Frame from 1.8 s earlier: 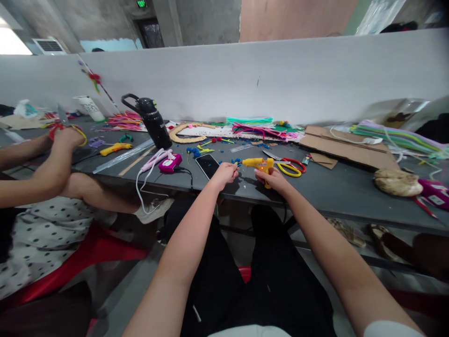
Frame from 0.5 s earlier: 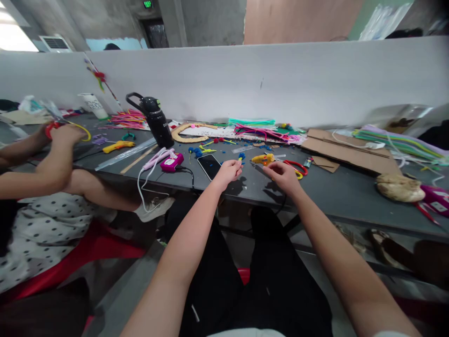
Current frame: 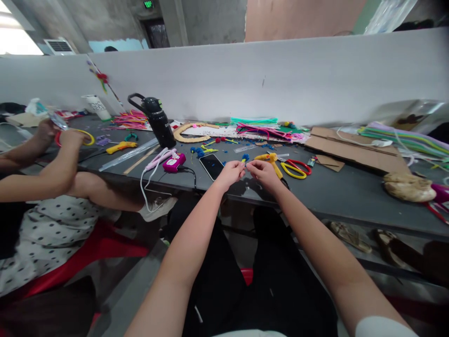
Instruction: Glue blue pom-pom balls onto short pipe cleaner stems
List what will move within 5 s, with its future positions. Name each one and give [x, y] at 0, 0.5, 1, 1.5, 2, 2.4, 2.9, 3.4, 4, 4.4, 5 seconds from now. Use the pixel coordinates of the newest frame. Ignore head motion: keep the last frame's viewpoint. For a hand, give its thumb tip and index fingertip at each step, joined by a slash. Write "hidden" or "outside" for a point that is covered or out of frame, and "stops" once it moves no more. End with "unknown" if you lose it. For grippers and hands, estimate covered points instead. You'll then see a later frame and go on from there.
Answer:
yellow pipe cleaner stem with blue pom-pom: [245, 159] [241, 164] [243, 166] [245, 166] [244, 168] stops
left hand: [248, 163]/[244, 172] [241, 167]/[243, 173] [240, 170]/[241, 175] [242, 170]/[243, 176] [240, 171]/[241, 177] stops

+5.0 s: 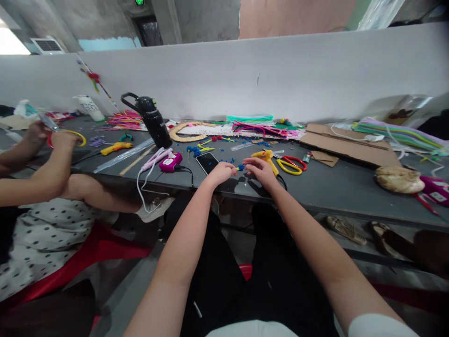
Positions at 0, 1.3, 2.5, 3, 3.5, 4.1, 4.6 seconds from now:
left hand: [236, 172]/[236, 176] [235, 169]/[235, 175] [239, 164]/[235, 167] [240, 169]/[238, 170] stops

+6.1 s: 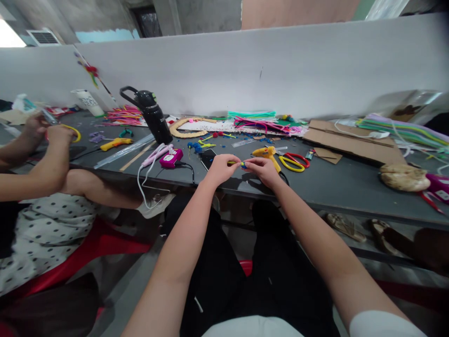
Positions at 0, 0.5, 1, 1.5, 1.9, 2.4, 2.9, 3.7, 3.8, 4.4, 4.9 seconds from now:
yellow pipe cleaner stem with blue pom-pom: [243, 164] [230, 158] [219, 151] [216, 147] [226, 150] [234, 153] [240, 154] [245, 157] [245, 157] [241, 159] [238, 161]
small blue pom-pom: hidden hidden [235, 157] [233, 158] [242, 158] [248, 153] hidden hidden hidden hidden hidden
left hand: [240, 164]/[241, 165] [225, 157]/[225, 159] [214, 152]/[213, 155] [213, 152]/[212, 157] [226, 156]/[223, 160] [231, 158]/[228, 162] [238, 160]/[235, 164] [247, 164]/[243, 168] [248, 165]/[245, 168] [245, 167]/[240, 169] [239, 170]/[237, 172]
right hand: [246, 164]/[244, 163] [249, 160]/[250, 170] [236, 159]/[236, 156] [237, 158]/[236, 159] [243, 156]/[242, 160] [249, 153]/[248, 157] [248, 163]/[251, 170] [248, 165]/[250, 169] [249, 165]/[251, 169] [264, 163]/[275, 163] [264, 166]/[262, 167]

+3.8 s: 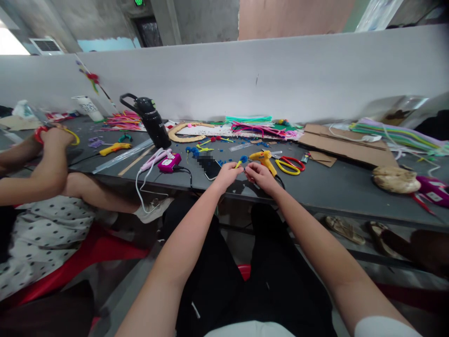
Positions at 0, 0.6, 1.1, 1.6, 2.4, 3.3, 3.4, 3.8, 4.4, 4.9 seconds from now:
yellow hot glue gun: [263, 156] [263, 157] [265, 163] [260, 165] [259, 165] [260, 165] [260, 165] [264, 161] [263, 157] [264, 155]
left hand: [245, 169]/[242, 172] [242, 170]/[237, 173] [236, 173]/[234, 175] [236, 174]/[234, 176] [237, 173]/[235, 176] [237, 173]/[234, 176] [237, 173]/[234, 176] [236, 167]/[232, 171] [240, 164]/[238, 167] [244, 165]/[241, 167]
right hand: [246, 169]/[248, 173] [261, 167]/[272, 167] [260, 170]/[258, 171] [257, 173]/[257, 178] [256, 174]/[258, 179] [256, 174]/[259, 179] [256, 174]/[259, 179] [258, 168]/[262, 171] [264, 169]/[273, 164] [243, 167]/[244, 168]

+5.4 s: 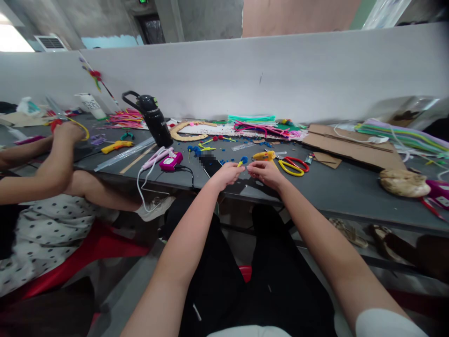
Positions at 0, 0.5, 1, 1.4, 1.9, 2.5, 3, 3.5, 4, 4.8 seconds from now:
left hand: [247, 167]/[240, 171] [241, 166]/[240, 170] [239, 167]/[237, 171] stops
right hand: [249, 168]/[249, 169] [251, 167]/[250, 169] [246, 167]/[247, 168] [246, 167]/[246, 169] [245, 168]/[247, 170] [246, 168]/[247, 171] [246, 169]/[247, 170] [246, 169]/[247, 171] [246, 169]/[248, 171] [246, 173]/[244, 161]

